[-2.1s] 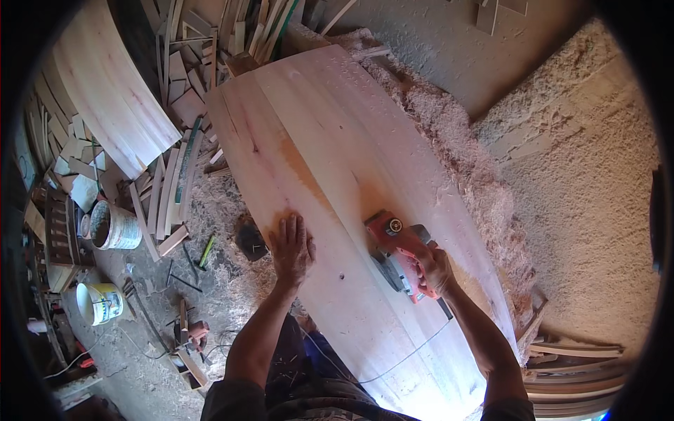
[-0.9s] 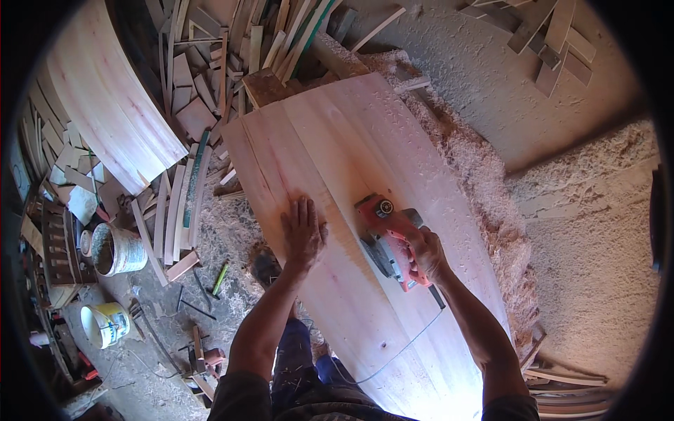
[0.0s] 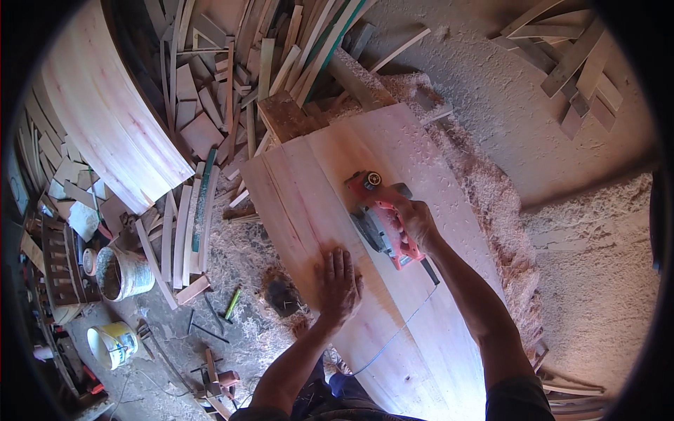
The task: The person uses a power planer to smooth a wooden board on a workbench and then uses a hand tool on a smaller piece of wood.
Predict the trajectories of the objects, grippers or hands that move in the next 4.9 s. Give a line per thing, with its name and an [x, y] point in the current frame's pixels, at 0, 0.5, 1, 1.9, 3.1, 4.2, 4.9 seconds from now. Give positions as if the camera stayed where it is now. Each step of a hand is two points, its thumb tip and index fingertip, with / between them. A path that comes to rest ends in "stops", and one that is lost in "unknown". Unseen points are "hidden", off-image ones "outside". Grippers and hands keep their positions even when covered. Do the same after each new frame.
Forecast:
red electric power planer: [384, 218] [360, 181] [339, 150] [422, 332] outside outside outside
thin blue-grey power cord: [398, 332] [381, 295] [374, 250] [397, 363] outside outside outside
left hand: [361, 278]/[345, 253] [362, 283]/[351, 261] [365, 296]/[352, 265] [337, 354]/[349, 345] outside outside outside
right hand: [395, 198]/[394, 220] [368, 155]/[366, 176] [341, 119]/[342, 137] [420, 328]/[418, 320] outside outside outside

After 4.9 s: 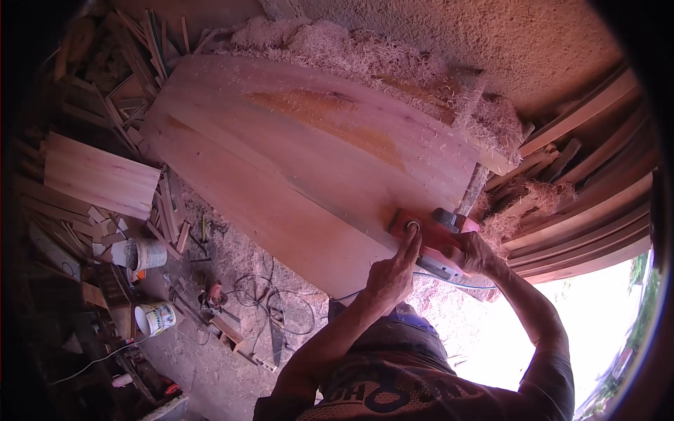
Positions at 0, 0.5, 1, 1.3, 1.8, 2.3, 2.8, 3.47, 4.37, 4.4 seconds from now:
red electric power planer: [434, 242] [419, 230] [395, 217] [382, 210] [359, 196] [332, 184] [309, 170] [287, 157] [248, 139] [247, 138]
thin blue-grey power cord: [432, 277] [421, 269] [410, 260] [400, 252] [385, 239] [347, 242] [331, 246] [313, 230] [263, 194] [262, 193]
left hand: [404, 271]/[415, 235] [392, 259]/[401, 222] [374, 250]/[378, 210] [363, 241]/[364, 200] [339, 226]/[339, 186] [316, 254]/[311, 224] [235, 192]/[220, 184] [234, 194]/[221, 185] [230, 192]/[215, 186] [226, 190]/[211, 186]
right hand: [445, 251]/[440, 241] [432, 241]/[424, 234] [411, 231]/[406, 225] [396, 221]/[398, 219] [372, 203]/[377, 202] [340, 180]/[352, 191] [316, 165]/[332, 179] [290, 147]/[310, 163] [248, 128]/[266, 139] [247, 127]/[264, 139]

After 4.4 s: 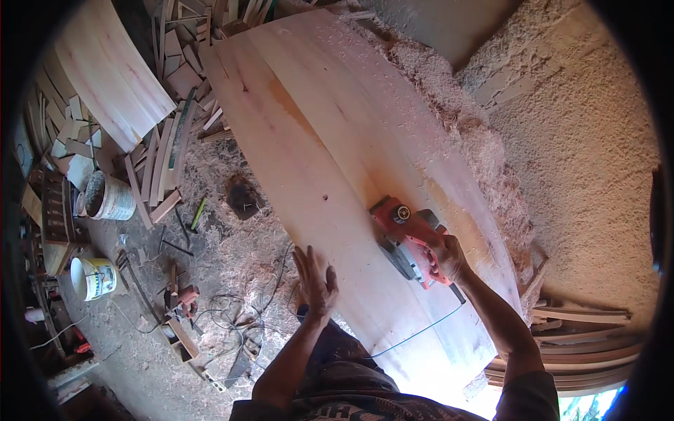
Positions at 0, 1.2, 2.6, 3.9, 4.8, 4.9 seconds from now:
red electric power planer: [411, 240] [364, 173] [292, 77] [254, 38] [251, 85] [266, 119]
thin blue-grey power cord: [421, 330] [391, 275] [304, 145] [264, 91] [272, 196] [266, 244]
left hand: [331, 266]/[308, 246] [290, 203]/[261, 194] [239, 113]/[231, 119] [242, 118]/[233, 127] [250, 194]/[257, 192] [249, 250]/[252, 237]
right hand: [429, 237]/[429, 256] [378, 174]/[377, 180] [298, 63]/[306, 83] [255, 21]/[256, 34] [253, 71]/[252, 85] [258, 107]/[259, 117]

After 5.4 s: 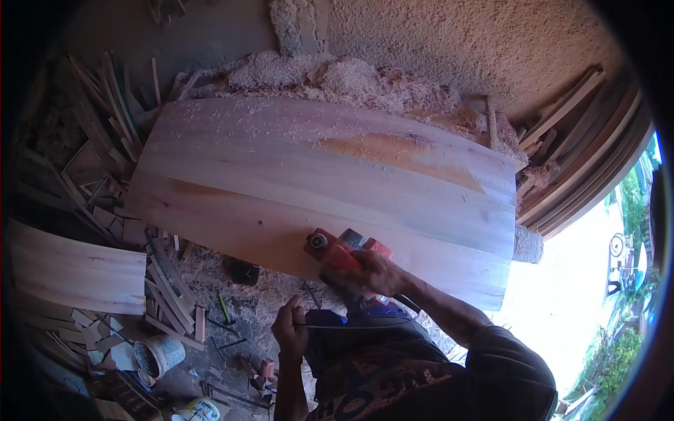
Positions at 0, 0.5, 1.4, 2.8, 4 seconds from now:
red electric power planer: [347, 262] [467, 283] [526, 258] stops
thin blue-grey power cord: [353, 326] [466, 333] [535, 282] [532, 274] [541, 277]
left hand: [297, 308]/[295, 297] [429, 322]/[428, 310] [517, 284]/[516, 256] [510, 289]/[511, 255] [511, 284]/[509, 253]
right hand: [343, 273]/[340, 266] [468, 294]/[457, 282] [536, 263]/[530, 259] [519, 260]/[508, 251] [535, 257]/[530, 257]

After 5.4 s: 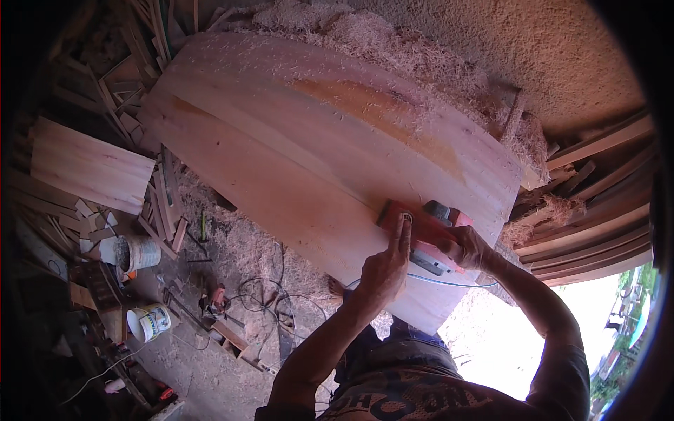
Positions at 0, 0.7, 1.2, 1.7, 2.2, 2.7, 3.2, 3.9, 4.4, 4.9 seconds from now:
red electric power planer: [423, 236] [372, 202] [341, 183] [309, 164] [279, 146] [257, 134] [238, 125] [213, 112] [198, 105] [184, 100]
thin blue-grey power cord: [442, 283] [410, 287] [389, 267] [356, 241] [315, 213] [288, 191] [266, 176] [224, 151] [204, 139] [186, 127]
left hand: [395, 266]/[403, 219] [350, 230]/[349, 184] [322, 204]/[320, 165] [291, 185]/[290, 147] [261, 172]/[263, 134] [240, 160]/[243, 126] [223, 143]/[223, 116] [201, 133]/[203, 109] [186, 121]/[188, 101] [173, 112]/[177, 96]
right hand: [440, 244]/[433, 235] [385, 204]/[389, 210] [349, 180]/[358, 189] [312, 156]/[325, 168] [278, 138]/[291, 149] [253, 127]/[271, 137] [231, 122]/[244, 124] [205, 110]/[217, 113] [201, 106]/[199, 103] [178, 94]/[188, 98]

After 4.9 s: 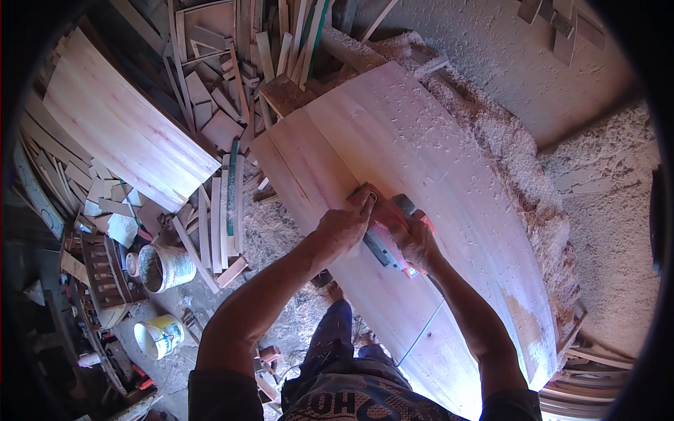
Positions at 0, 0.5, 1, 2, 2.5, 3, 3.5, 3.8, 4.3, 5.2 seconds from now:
red electric power planer: [389, 227] [365, 194] [345, 165] [298, 114] [384, 246] [479, 388] outside outside outside outside
thin blue-grey power cord: [421, 333] [392, 295] [372, 264] [334, 206] [383, 312] outside outside outside outside outside
left hand: [355, 224]/[366, 195] [330, 187]/[341, 161] [310, 160]/[317, 133] [313, 170]/[296, 150] [317, 331]/[319, 325] [418, 409]/[426, 403] outside outside outside outside
right hand: [391, 222]/[388, 218] [363, 181]/[360, 184] [337, 146]/[334, 155] [289, 92]/[294, 106] [381, 232]/[379, 235] [480, 393]/[475, 383] outside outside outside outside

